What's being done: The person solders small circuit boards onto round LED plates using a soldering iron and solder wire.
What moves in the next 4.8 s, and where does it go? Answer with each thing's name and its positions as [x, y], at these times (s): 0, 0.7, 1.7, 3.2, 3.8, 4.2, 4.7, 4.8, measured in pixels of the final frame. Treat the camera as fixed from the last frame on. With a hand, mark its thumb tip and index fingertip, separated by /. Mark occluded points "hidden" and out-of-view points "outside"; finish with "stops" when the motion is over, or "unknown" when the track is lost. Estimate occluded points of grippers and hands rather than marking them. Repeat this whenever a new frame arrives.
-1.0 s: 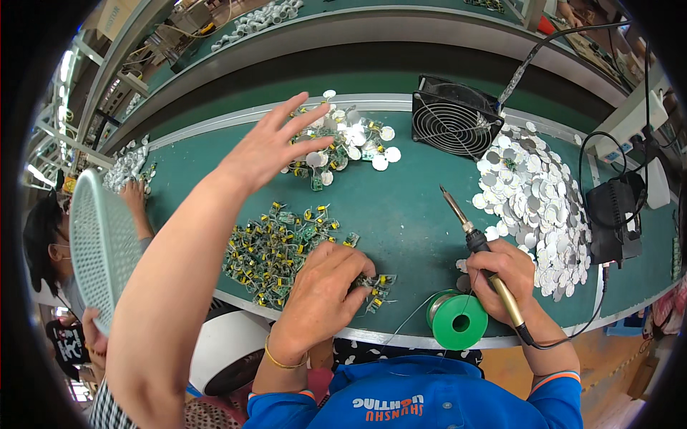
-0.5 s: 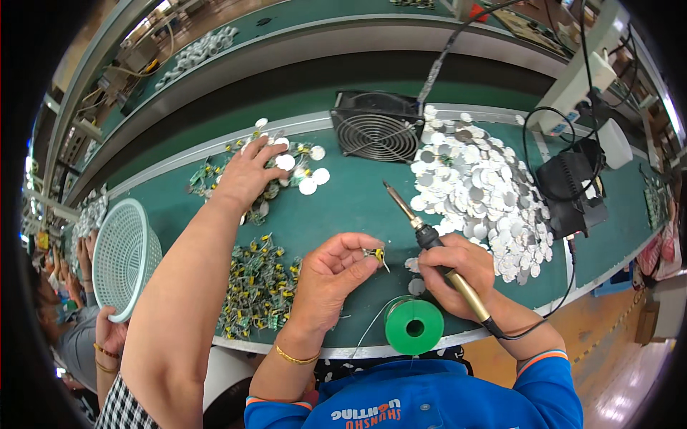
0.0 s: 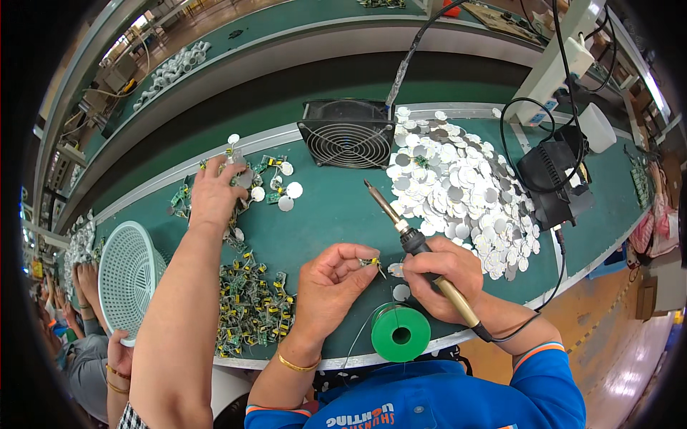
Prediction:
soldering iron: [414, 243] [414, 244] [415, 241] [411, 242] [472, 282] [478, 315] [472, 320] [470, 319]
small green and yellow circuit board: [369, 262] [367, 268] [364, 279] [358, 280] [358, 289] [360, 294] stops
round white LED plate: [396, 269] [398, 266] [397, 268] [392, 271] [396, 277] [400, 281] stops
left hand: [375, 267]/[374, 252] [377, 271]/[376, 262] [386, 277]/[382, 271] [381, 275]/[378, 273] [379, 283]/[377, 281] [384, 286]/[381, 284] stops
right hand: [407, 267]/[411, 261] [403, 266]/[403, 260] [406, 267]/[410, 261] [403, 268]/[409, 263] [466, 332]/[475, 290] [512, 359]/[488, 322] [508, 362]/[482, 327] [502, 362]/[477, 326]

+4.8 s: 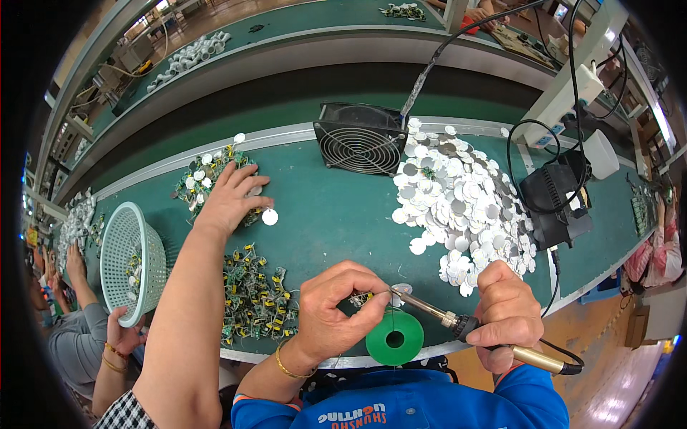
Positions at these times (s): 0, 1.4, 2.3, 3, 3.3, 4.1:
soldering iron: [466, 326] [451, 314] [454, 307] [448, 307] [452, 303] [411, 250]
small green and yellow circuit board: [360, 298] [355, 290] [351, 285] [351, 289] [349, 284] [390, 292]
round white LED plate: [401, 290] [394, 284] [389, 281] [390, 284] [387, 279] [391, 273]
left hand: [384, 294]/[382, 290] [379, 288]/[377, 287] [375, 283]/[375, 281] [376, 286]/[374, 285] [374, 280]/[374, 279] [398, 297]/[400, 286]
right hand: [494, 369]/[472, 333] [461, 329]/[455, 322] [465, 324]/[458, 315] [456, 317]/[448, 318] [465, 313]/[455, 312] [403, 276]/[411, 269]

